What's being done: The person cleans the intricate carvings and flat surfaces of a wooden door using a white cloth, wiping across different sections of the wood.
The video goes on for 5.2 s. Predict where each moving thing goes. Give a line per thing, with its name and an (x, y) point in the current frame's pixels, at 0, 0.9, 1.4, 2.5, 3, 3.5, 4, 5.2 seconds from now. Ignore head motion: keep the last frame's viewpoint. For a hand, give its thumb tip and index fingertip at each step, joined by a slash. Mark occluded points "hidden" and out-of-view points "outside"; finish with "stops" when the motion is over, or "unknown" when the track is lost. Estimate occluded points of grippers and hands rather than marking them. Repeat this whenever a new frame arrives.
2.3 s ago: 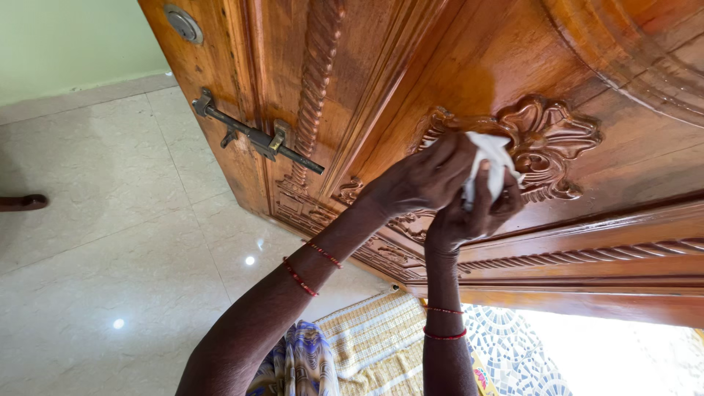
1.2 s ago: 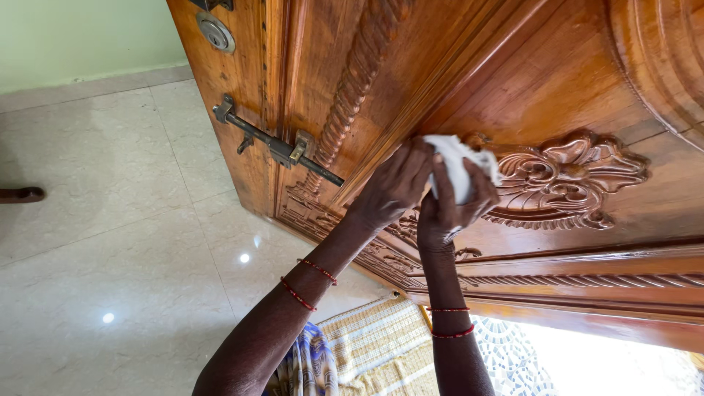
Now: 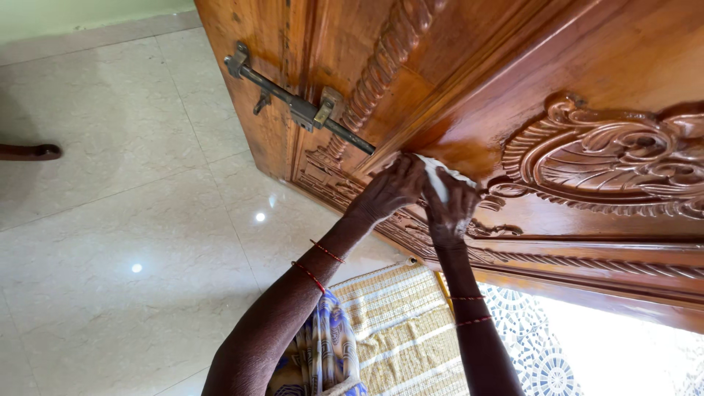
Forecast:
white cloth: (436, 177) (511, 206) (527, 223) (568, 245) (577, 238) (509, 217) (582, 184) (595, 94)
left hand: (412, 171)/(414, 165) (472, 199)/(482, 188) (489, 222)/(497, 212) (536, 244)/(550, 235) (540, 236)/(555, 223) (492, 233)/(500, 219) (551, 193)/(588, 172) (538, 110)/(558, 73)
right hand: (426, 177)/(426, 173) (496, 218)/(497, 203) (511, 221)/(511, 216) (539, 233)/(552, 240) (545, 236)/(565, 235) (491, 230)/(502, 223) (546, 203)/(567, 179) (561, 109)/(577, 75)

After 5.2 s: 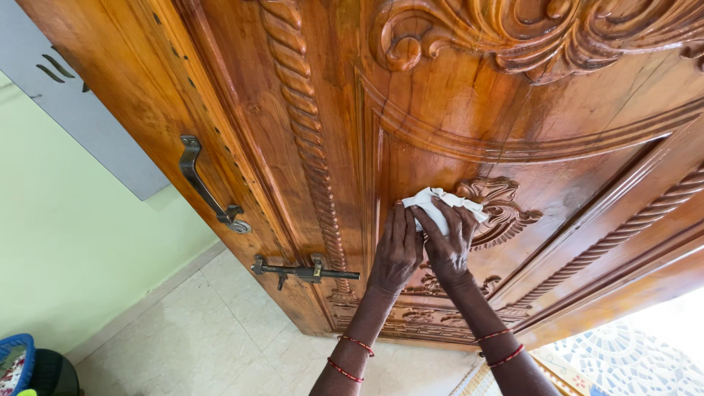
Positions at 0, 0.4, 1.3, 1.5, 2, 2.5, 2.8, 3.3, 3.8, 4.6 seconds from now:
white cloth: (437, 209) (514, 181) (559, 201) (561, 209) (572, 187) (562, 187) (519, 187) (453, 191) (428, 170) (403, 170)
left hand: (418, 229)/(410, 212) (490, 208)/(475, 184) (534, 225)/(538, 201) (532, 219)/(538, 206) (543, 206)/(546, 182) (540, 196)/(543, 179) (485, 199)/(498, 178) (432, 209)/(432, 187) (412, 180)/(411, 163) (391, 177)/(389, 163)
right hand: (430, 221)/(419, 208) (494, 190)/(492, 182) (565, 220)/(560, 202) (569, 221)/(564, 208) (554, 203)/(574, 186) (554, 202)/(578, 185) (519, 206)/(529, 186) (457, 211)/(455, 189) (424, 181)/(429, 169) (397, 181)/(405, 168)

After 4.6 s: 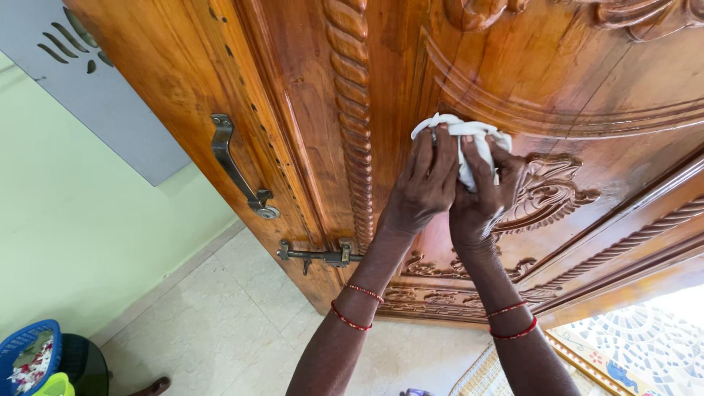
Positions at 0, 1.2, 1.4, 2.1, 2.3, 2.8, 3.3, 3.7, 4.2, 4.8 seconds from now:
white cloth: (463, 144) (488, 232) (541, 225) (538, 239) (510, 243) (498, 218) (511, 246) (606, 223) (522, 253) (508, 259)
left hand: (446, 153)/(447, 137) (475, 250)/(475, 230) (512, 241)/(513, 227) (526, 259)/(524, 238) (498, 264)/(497, 244) (481, 238)/(478, 220) (496, 263)/(495, 250) (590, 245)/(580, 226) (510, 274)/(517, 253) (486, 275)/(486, 255)
right hand: (455, 157)/(469, 142) (489, 248)/(490, 235) (536, 239)/(541, 225) (524, 248)/(541, 241) (500, 255)/(511, 245) (498, 240)/(494, 226) (518, 264)/(508, 256) (588, 230)/(609, 226) (493, 270)/(519, 254) (509, 278)/(500, 262)

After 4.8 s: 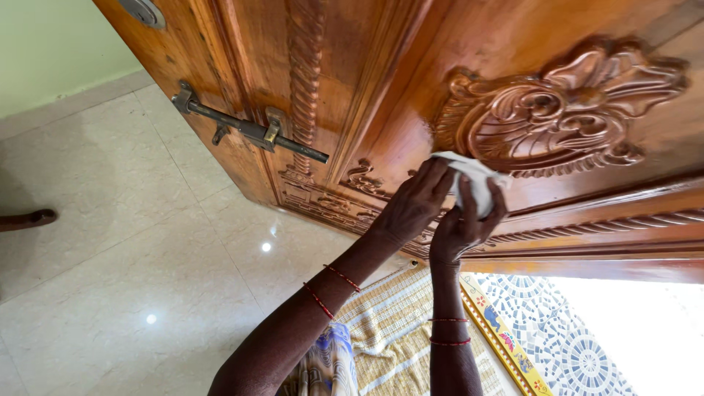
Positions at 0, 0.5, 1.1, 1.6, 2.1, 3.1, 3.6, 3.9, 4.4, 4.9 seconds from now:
white cloth: (471, 180) (451, 190) (526, 57) outside outside outside outside outside outside outside
left hand: (438, 191)/(448, 168) (428, 199)/(436, 180) (470, 103)/(479, 62) outside outside outside outside outside outside outside
right hand: (461, 202)/(460, 181) (432, 196)/(439, 193) (519, 113)/(517, 76) outside outside outside outside outside outside outside

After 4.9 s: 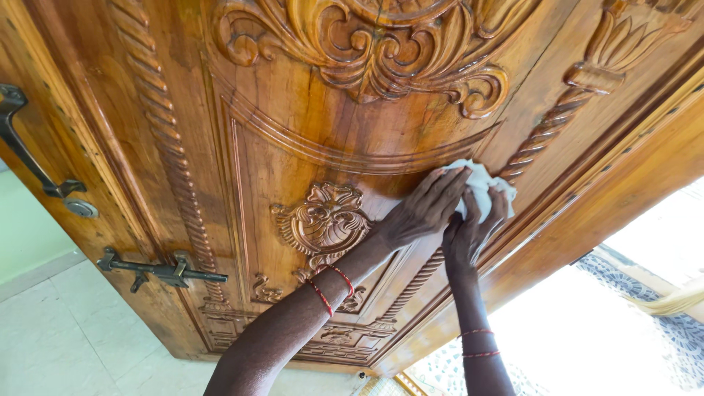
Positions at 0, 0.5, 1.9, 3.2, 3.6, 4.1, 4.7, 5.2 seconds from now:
white cloth: (477, 189) (523, 105) (234, 95) (191, 87) outside outside (146, 112) (149, 9)
left hand: (449, 204)/(461, 179) (486, 118)/(502, 81) (214, 127)/(199, 85) (159, 99)/(144, 60) (113, 27)/outside outside (134, 131)/(112, 97) (133, 35)/outside
right hand: (464, 211)/(469, 190) (500, 120)/(518, 99) (218, 108)/(207, 72) (165, 93)/(154, 60) (103, 14)/outside outside (139, 125)/(117, 97) (133, 33)/outside

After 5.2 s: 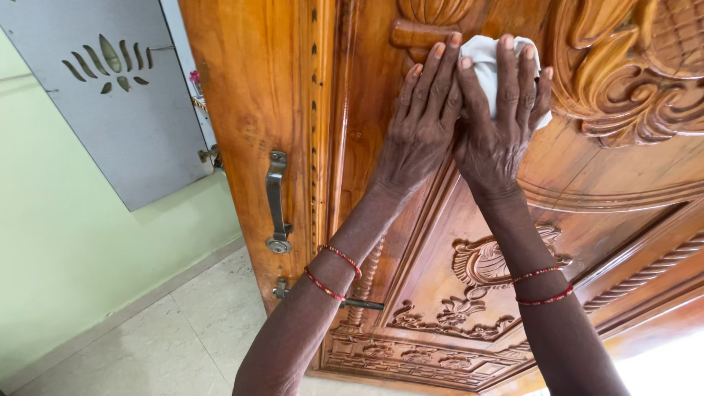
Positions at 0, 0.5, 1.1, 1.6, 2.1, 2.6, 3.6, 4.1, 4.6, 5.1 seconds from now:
white cloth: (495, 79) (518, 171) (509, 151) (562, 171) (660, 188) outside outside outside outside (656, 198)
left hand: (454, 100)/(462, 61) (478, 193)/(482, 164) (488, 178)/(479, 146) (544, 192)/(544, 164) (639, 213)/(642, 180) outside outside (686, 274)/outside outside (616, 211)/(642, 181)
right hand: (459, 99)/(466, 64) (487, 187)/(497, 164) (492, 171)/(494, 145) (533, 191)/(541, 166) (628, 206)/(640, 182) outside outside (686, 267)/outside outside (622, 214)/(656, 186)

